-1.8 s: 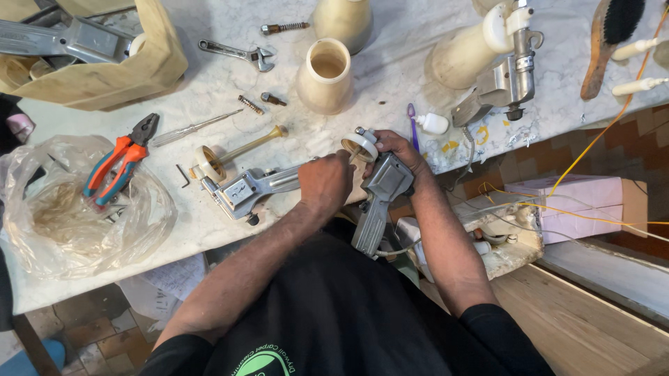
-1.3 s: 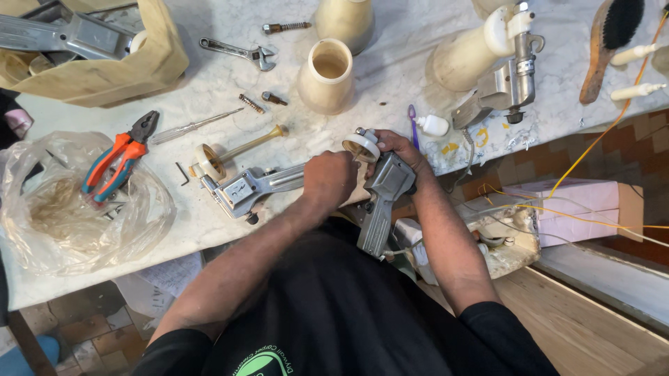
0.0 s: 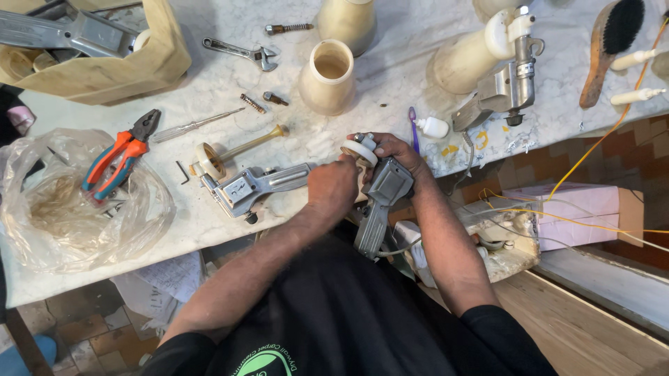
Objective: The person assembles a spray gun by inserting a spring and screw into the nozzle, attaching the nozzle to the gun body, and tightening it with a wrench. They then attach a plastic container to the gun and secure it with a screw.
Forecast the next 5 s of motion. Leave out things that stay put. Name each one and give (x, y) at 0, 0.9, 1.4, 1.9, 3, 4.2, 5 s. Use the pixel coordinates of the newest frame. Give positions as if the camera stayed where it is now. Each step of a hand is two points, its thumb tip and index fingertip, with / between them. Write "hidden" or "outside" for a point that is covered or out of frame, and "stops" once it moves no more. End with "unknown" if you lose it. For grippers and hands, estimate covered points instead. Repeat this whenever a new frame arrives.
grey metal spray gun with white cap and tube: (387, 188) (393, 188) (394, 188) (404, 185) (400, 183) (399, 180) (406, 178)
left hand: (350, 168)/(341, 163) (362, 157)/(364, 175) (365, 156)/(366, 173) (363, 147)/(382, 173) (368, 162)/(368, 177) (366, 153)/(358, 151) (377, 144)/(374, 163)
right hand: (382, 151)/(349, 139) (389, 146)/(364, 140) (394, 146)/(360, 134) (408, 144)/(372, 126) (396, 142)/(363, 132) (399, 136)/(369, 126) (408, 133)/(376, 116)

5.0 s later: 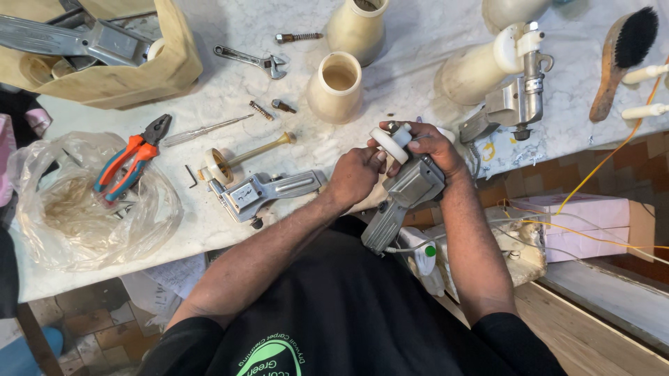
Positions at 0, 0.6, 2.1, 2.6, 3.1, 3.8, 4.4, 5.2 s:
grey metal spray gun with white cap and tube: (412, 188) (396, 170) (404, 167) (404, 164) (403, 166) (392, 166) stops
orange and blue pliers: (134, 157) (134, 157) (148, 149) (121, 156) (289, 207) (325, 181) (336, 172) (333, 177)
left hand: (383, 153)/(380, 172) (372, 159)/(373, 163) (163, 163)/(142, 164) (126, 178)/(122, 159) (271, 240)/(316, 198) (315, 217)/(323, 204) (322, 203)/(328, 185) (311, 213)/(330, 179)
right hand: (414, 144)/(383, 125) (416, 173)/(386, 158) (420, 167)/(395, 165) (417, 166)/(392, 163) (418, 165)/(390, 164) (405, 164)/(380, 166) (397, 163)/(371, 166) (398, 170)/(374, 169)

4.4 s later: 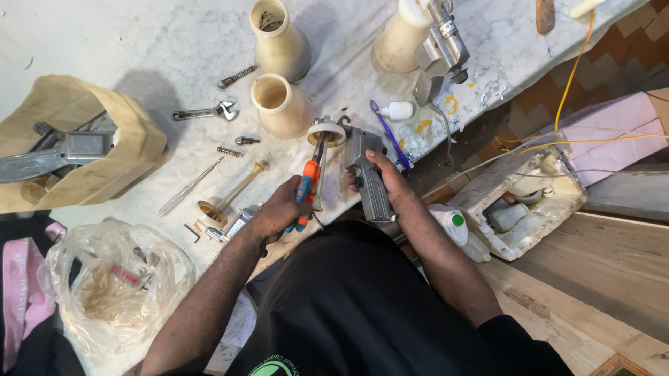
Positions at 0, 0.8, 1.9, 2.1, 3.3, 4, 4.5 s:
grey metal spray gun with white cap and tube: (364, 155) (363, 153) (384, 143) (384, 144) (378, 158) (384, 157) (395, 146)
orange and blue pliers: (308, 180) (301, 185) (314, 170) (315, 173) (316, 196) (319, 183) (332, 151)
left hand: (312, 212)/(313, 194) (301, 224)/(309, 188) (306, 211)/(319, 184) (313, 214)/(324, 182) (310, 241)/(332, 209) (322, 218)/(307, 190) (324, 180)/(311, 156)
right hand: (369, 150)/(350, 162) (369, 155)/(351, 163) (388, 149)/(371, 153) (387, 150)/(368, 156) (389, 165)/(364, 165) (379, 170)/(369, 166) (386, 158)/(381, 150)

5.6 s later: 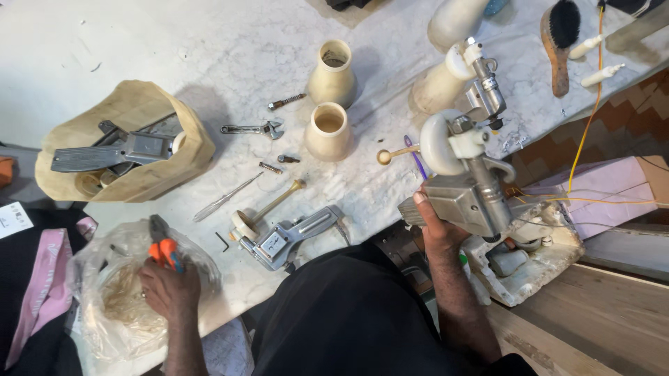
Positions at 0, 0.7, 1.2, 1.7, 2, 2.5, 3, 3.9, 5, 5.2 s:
grey metal spray gun with white cap and tube: (465, 196) (365, 153) (365, 162) (371, 173) (375, 177) (377, 170) stops
cream conical plastic container: (328, 133) (328, 133) (332, 140) (339, 150) (340, 149) (344, 147) (347, 147) stops
left hand: (188, 262)/(148, 258) (307, 176)/(290, 142) (349, 161)/(326, 120) (358, 170)/(335, 128) (359, 169)/(343, 124) (359, 166)/(348, 127) (364, 163)/(339, 125) (360, 171)/(356, 122) (364, 167)/(350, 126) (363, 162)/(341, 120)
right hand: (420, 193)/(439, 180) (345, 162)/(363, 141) (348, 168)/(351, 168) (356, 175)/(355, 172) (358, 176)/(362, 180) (359, 178)/(358, 174) (362, 176)/(363, 170) stops

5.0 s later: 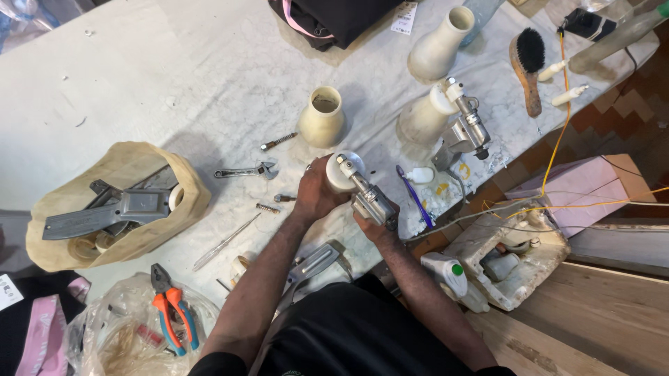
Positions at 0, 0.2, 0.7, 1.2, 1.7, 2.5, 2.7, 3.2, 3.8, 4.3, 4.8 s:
grey metal spray gun with white cap and tube: (372, 201) (372, 199) (371, 200) (374, 202) (373, 195) (476, 265) (472, 289) (439, 275) (444, 281) (451, 260) (472, 248)
cream conical plastic container: (340, 180) (342, 177) (341, 180) (343, 181) (343, 177) (411, 248) (437, 300) (463, 261) (463, 262) (469, 282) (473, 276)
left hand: (358, 198)/(341, 160) (357, 193)/(332, 155) (357, 201)/(345, 153) (349, 205)/(344, 156) (358, 194)/(333, 156) (248, 321)/(238, 312) (239, 330)/(227, 328) (204, 322)/(192, 320) (205, 328)/(201, 324) stops
right hand: (357, 202)/(356, 200) (356, 204)/(357, 199) (356, 205)/(358, 199) (359, 204)/(361, 208) (359, 203)/(356, 196) (434, 282)/(447, 260) (456, 314)/(465, 286) (447, 283)/(450, 275) (453, 281)/(452, 276) (464, 272)/(464, 263) (476, 269)/(483, 262)

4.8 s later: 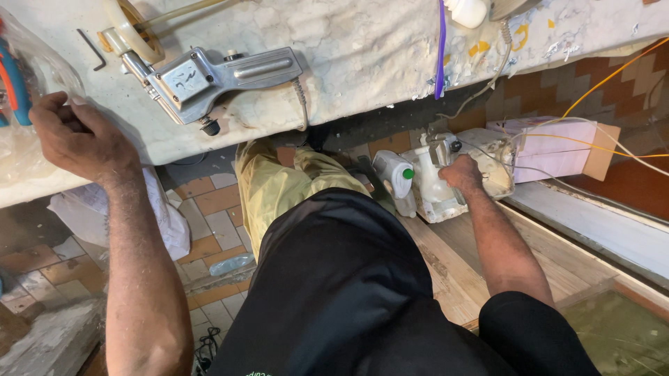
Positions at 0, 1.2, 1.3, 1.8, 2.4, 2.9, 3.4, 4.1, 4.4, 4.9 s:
grey metal spray gun with white cap and tube: (447, 153) (461, 154) (463, 156) (483, 161) (484, 172) (480, 181) (484, 185) (431, 82) (383, 17) (394, 38)
cream conical plastic container: (432, 180) (441, 181) (442, 183) (454, 186) (450, 192) (447, 198) (448, 203) (377, 41) outside outside
left hand: (70, 112)/(71, 104) (72, 111)/(73, 103) (72, 111)/(73, 105) (69, 109)/(72, 103) (70, 115)/(70, 104) (69, 115)/(67, 102) (66, 113)/(65, 102) (77, 111)/(47, 102) (306, 75)/(301, 52) (388, 74)/(390, 60)
right hand: (439, 174)/(450, 170) (450, 176)/(460, 173) (451, 178)/(463, 173) (469, 189)/(479, 191) (466, 197)/(477, 191) (465, 207)/(475, 205) (462, 211)/(473, 200) (385, 85)/(403, 75) (354, 28)/(370, 10) (444, 67)/(396, 93)

